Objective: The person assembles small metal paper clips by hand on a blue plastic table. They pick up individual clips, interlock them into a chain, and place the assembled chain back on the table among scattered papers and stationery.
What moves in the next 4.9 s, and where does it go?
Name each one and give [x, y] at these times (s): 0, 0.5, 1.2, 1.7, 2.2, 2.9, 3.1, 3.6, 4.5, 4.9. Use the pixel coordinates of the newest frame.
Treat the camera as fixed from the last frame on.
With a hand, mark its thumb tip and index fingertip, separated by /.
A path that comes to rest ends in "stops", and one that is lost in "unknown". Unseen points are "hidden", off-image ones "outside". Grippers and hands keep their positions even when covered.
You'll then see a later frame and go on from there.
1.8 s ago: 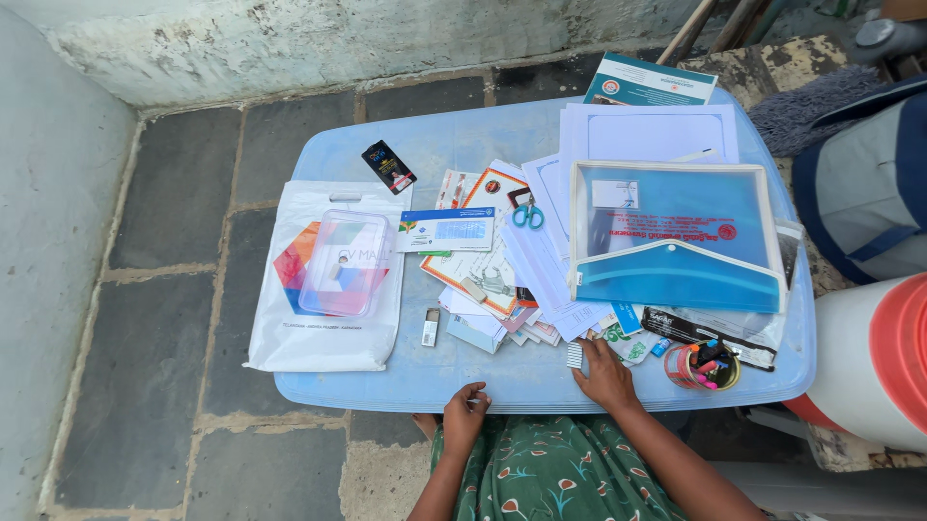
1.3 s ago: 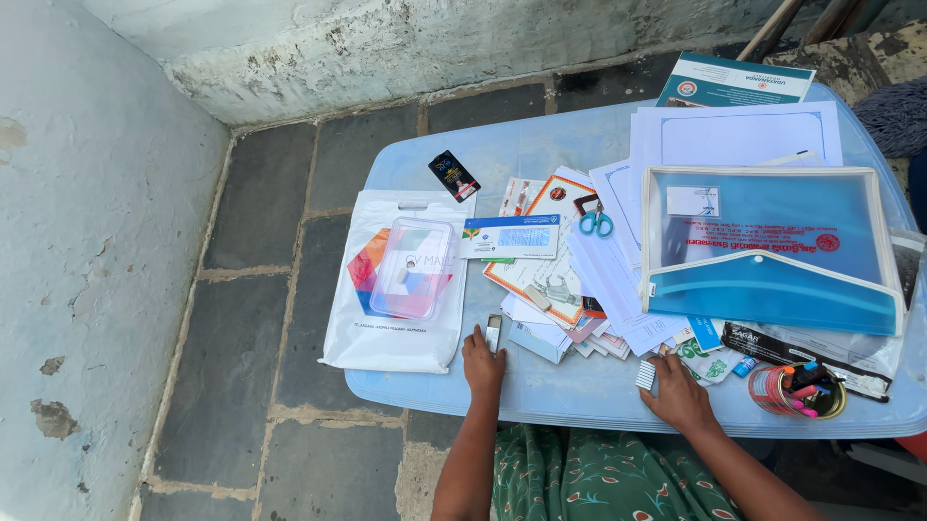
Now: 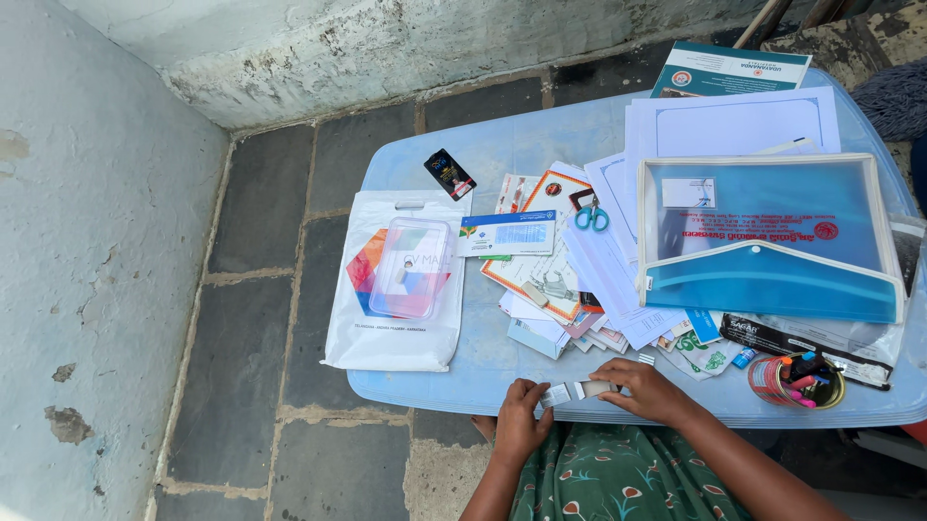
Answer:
small white staple box sleeve: [556, 395] [496, 353] stops
small grey cardboard staple box tray: [594, 388] [587, 381] [583, 376] [578, 368] [585, 372] [588, 377] [600, 387] [607, 396] [605, 404] [599, 403]
left hand: [549, 411]/[545, 385] [541, 353]/[569, 359] [568, 366]/[580, 348] [561, 365]/[565, 341] [567, 369]/[568, 340] [572, 371]/[573, 344] [587, 376]/[588, 353] [599, 388]/[589, 368] [597, 396]/[590, 374] [590, 394]/[579, 371]
right hand: [602, 399]/[589, 375] [599, 394]/[585, 364] [595, 401]/[597, 393] [604, 402]/[603, 390] [600, 398]/[609, 367] [617, 386]/[609, 370] [610, 379]/[595, 362] [615, 377]/[603, 365] [664, 370]/[652, 353] [650, 357]/[632, 357]

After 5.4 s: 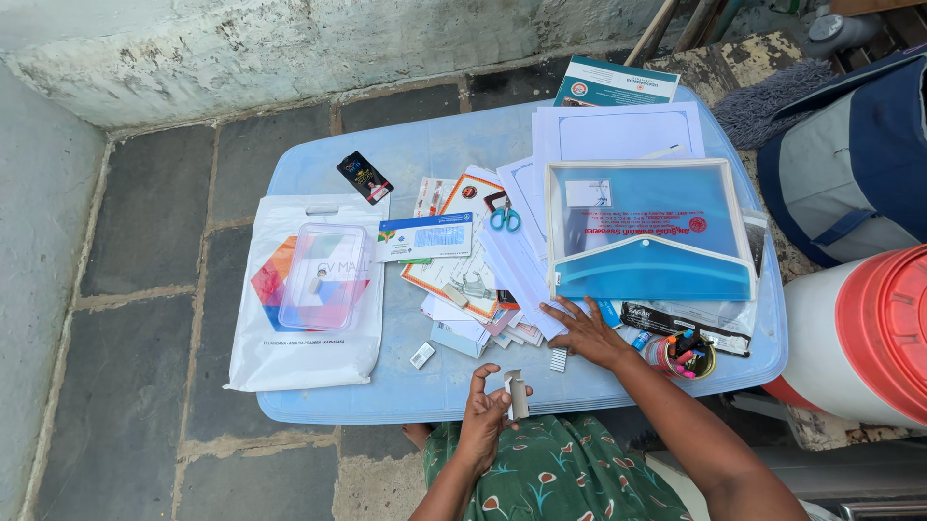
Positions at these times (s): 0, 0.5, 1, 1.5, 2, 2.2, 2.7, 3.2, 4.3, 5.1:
small grey cardboard staple box tray: [517, 397] [517, 395] [518, 390] [526, 409] [524, 415] [524, 415] [522, 409] [537, 384] [559, 389] [511, 420]
left hand: [510, 389]/[499, 368] [508, 387]/[498, 364] [509, 377]/[505, 362] [520, 386]/[524, 367] [524, 392]/[529, 373] [522, 392]/[526, 371] [516, 382]/[527, 370] [523, 364]/[539, 354] [541, 399]/[560, 399] [503, 429]/[525, 427]
right hand: [569, 351]/[550, 353] [568, 352]/[554, 352] [565, 365]/[555, 350] [542, 420]/[514, 403] [538, 427]/[507, 411] [537, 428]/[507, 412] [534, 423]/[506, 407] [548, 396]/[545, 386] [552, 418]/[560, 401] [498, 447]/[506, 429]

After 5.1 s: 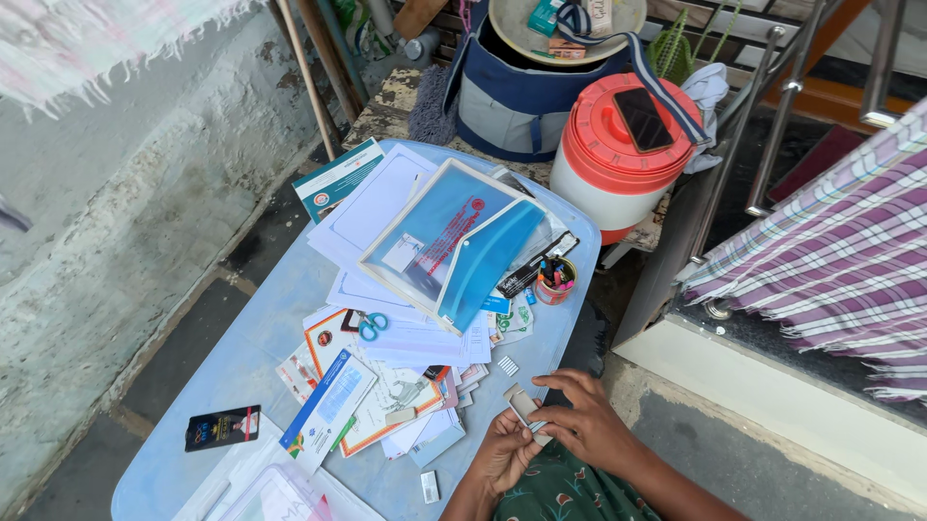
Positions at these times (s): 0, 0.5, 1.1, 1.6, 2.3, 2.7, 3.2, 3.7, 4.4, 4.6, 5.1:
small grey cardboard staple box tray: [527, 412] [527, 410] [477, 425] [455, 457] [470, 433] [471, 430] [470, 427] [471, 422] [471, 420] [473, 416] [481, 410]
block of silver staple strips: [507, 366] [507, 366] [507, 366] [507, 366] [515, 351] stops
left hand: [530, 426]/[538, 407] [528, 421]/[541, 407] [476, 439]/[486, 416] [456, 472]/[461, 443] [470, 447]/[477, 423] [468, 441]/[477, 419] [467, 437]/[477, 416] [468, 432]/[479, 413] [467, 431]/[479, 411] [469, 427]/[481, 409] [477, 419]/[491, 406]
right hand: [541, 436]/[531, 418] [541, 436]/[534, 419] [540, 366]/[530, 350] [525, 357]/[518, 349] [529, 358]/[520, 354] [529, 360]/[525, 356] [530, 365]/[525, 359] [528, 365]/[525, 356] [529, 370]/[532, 341] [525, 366]/[534, 337] [518, 361]/[505, 367]

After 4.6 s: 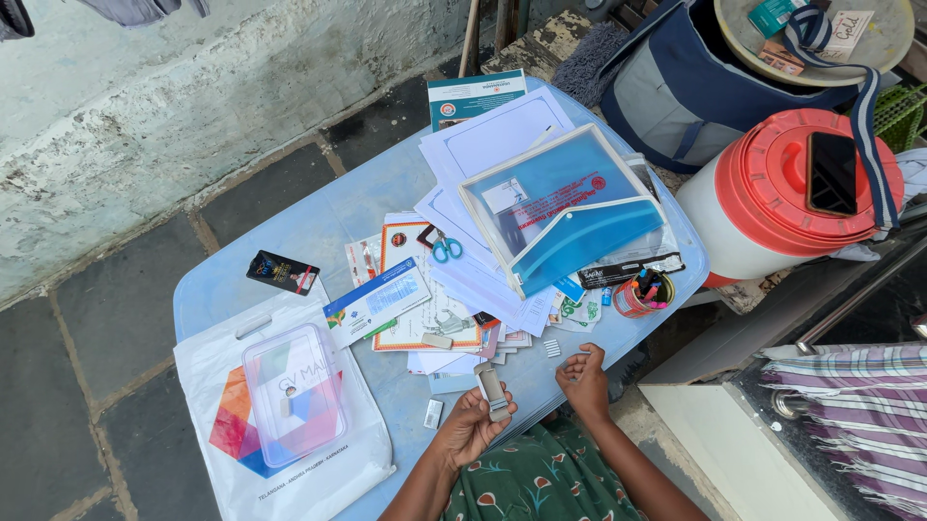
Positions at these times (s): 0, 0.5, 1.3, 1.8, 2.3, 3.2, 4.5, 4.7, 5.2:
left hand: [486, 399]/[502, 388] [494, 394]/[512, 390] [487, 400]/[507, 390] [490, 402]/[508, 394] [495, 402]/[512, 396] [481, 401]/[507, 388] [485, 393]/[492, 374] stops
right hand: [556, 369]/[579, 348] [560, 365]/[543, 363] [508, 401]/[502, 389] [502, 409]/[498, 397] [512, 417]/[498, 407] [510, 418]/[496, 402] [573, 338]/[570, 335] [564, 343]/[565, 335] [541, 345]/[560, 327]

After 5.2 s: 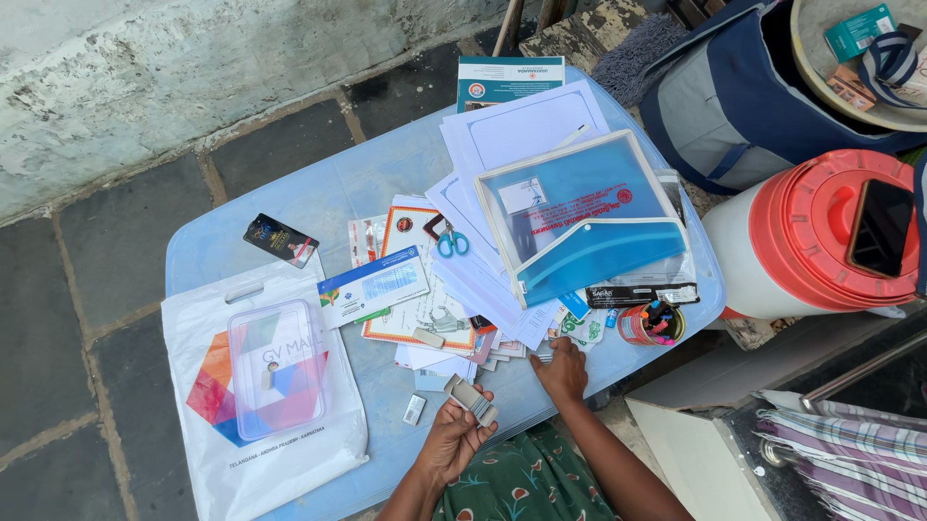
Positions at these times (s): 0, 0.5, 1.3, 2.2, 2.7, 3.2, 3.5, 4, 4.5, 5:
block of silver staple strips: [543, 352] [544, 350] [546, 351] [544, 375] stops
left hand: [472, 410]/[478, 389] [468, 412]/[474, 392] [459, 405]/[469, 389] [484, 400]/[497, 390] [476, 408]/[494, 397] [473, 413]/[489, 399] [475, 415]/[491, 403] stops
right hand: [531, 360]/[554, 346] [531, 359]/[552, 346] [537, 360]/[553, 346] [524, 393]/[512, 396] [514, 422]/[505, 409] [513, 430]/[506, 416] [515, 430]/[509, 415] [511, 437]/[506, 406] [521, 424]/[510, 406] [514, 434]/[506, 414]

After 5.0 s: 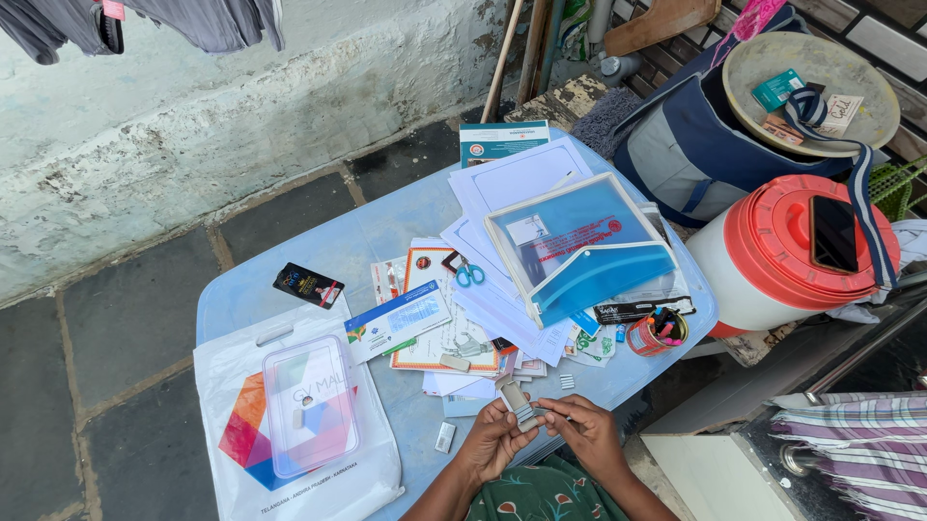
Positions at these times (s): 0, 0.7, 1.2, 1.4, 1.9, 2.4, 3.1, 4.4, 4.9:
small grey cardboard staple box tray: [517, 404] [516, 405] [524, 417] [524, 415] [526, 416] [526, 417] [525, 420] [531, 399] [550, 406]
left hand: [514, 410]/[526, 400] [512, 414]/[524, 400] [518, 419]/[531, 410] [516, 417]/[530, 409] [519, 419]/[533, 411] [520, 420]/[536, 413] [518, 422]/[533, 415] [528, 404]/[540, 391] [548, 413]/[555, 399]
right hand: [551, 417]/[541, 401] [548, 421]/[542, 408] [535, 412]/[525, 400] [533, 418]/[526, 405] [539, 419]/[531, 410] [539, 420]/[526, 406] [533, 438]/[527, 412] [582, 372]/[561, 372] [585, 374]/[569, 369]

